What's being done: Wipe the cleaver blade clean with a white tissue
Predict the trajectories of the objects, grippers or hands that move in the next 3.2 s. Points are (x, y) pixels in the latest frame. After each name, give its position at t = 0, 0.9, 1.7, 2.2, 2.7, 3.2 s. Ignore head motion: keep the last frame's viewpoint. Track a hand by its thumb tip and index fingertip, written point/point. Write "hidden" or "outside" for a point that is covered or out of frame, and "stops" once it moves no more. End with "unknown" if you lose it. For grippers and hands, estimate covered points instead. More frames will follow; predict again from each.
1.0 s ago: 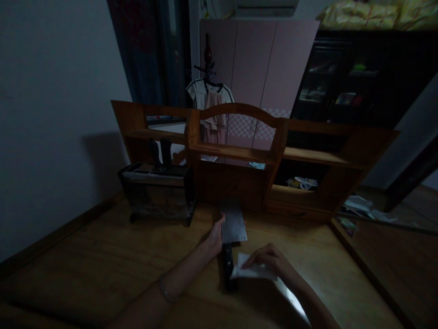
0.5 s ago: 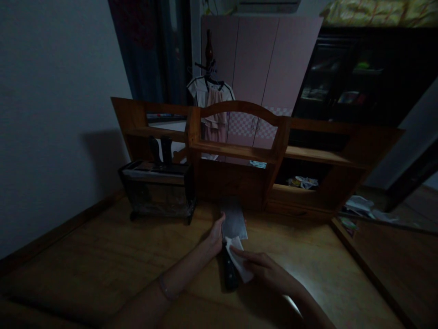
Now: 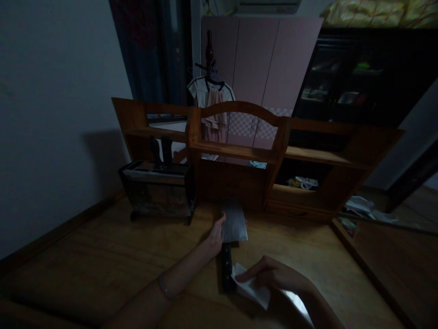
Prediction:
white tissue: (250, 285) (238, 257) (252, 274) (237, 258) (245, 273) (246, 247)
right hand: (260, 285)/(242, 281) (246, 263)/(235, 246) (258, 261)/(246, 271) (244, 262)/(234, 247) (248, 265)/(238, 269) (254, 242)/(243, 241)

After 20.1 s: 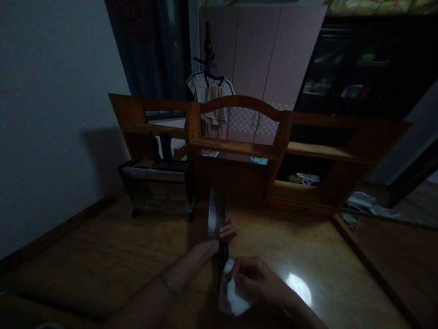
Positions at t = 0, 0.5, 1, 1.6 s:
white tissue: (232, 291) (235, 254) (223, 264) (233, 267)
right hand: (234, 277)/(233, 285) (242, 252)/(233, 238) (232, 271)/(220, 258) (234, 262)/(226, 252)

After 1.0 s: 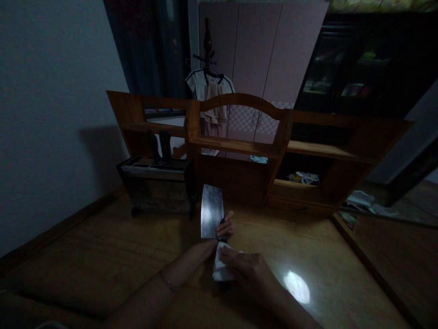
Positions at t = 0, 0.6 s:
white tissue: (222, 262) (233, 266)
left hand: (222, 209)/(229, 208) (225, 217)/(220, 219)

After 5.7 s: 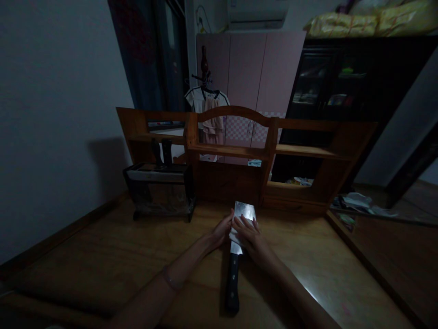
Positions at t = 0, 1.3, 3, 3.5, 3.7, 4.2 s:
steel cleaver with black handle: (237, 246) (235, 237) hidden hidden (233, 235) (234, 235)
white tissue: (235, 234) (247, 205) (239, 208) (231, 229) (237, 238) (262, 228)
right hand: (239, 236)/(231, 222) (255, 211)/(248, 197) (242, 217)/(237, 203) (237, 240)/(226, 222) (246, 246)/(232, 231) (268, 238)/(260, 220)

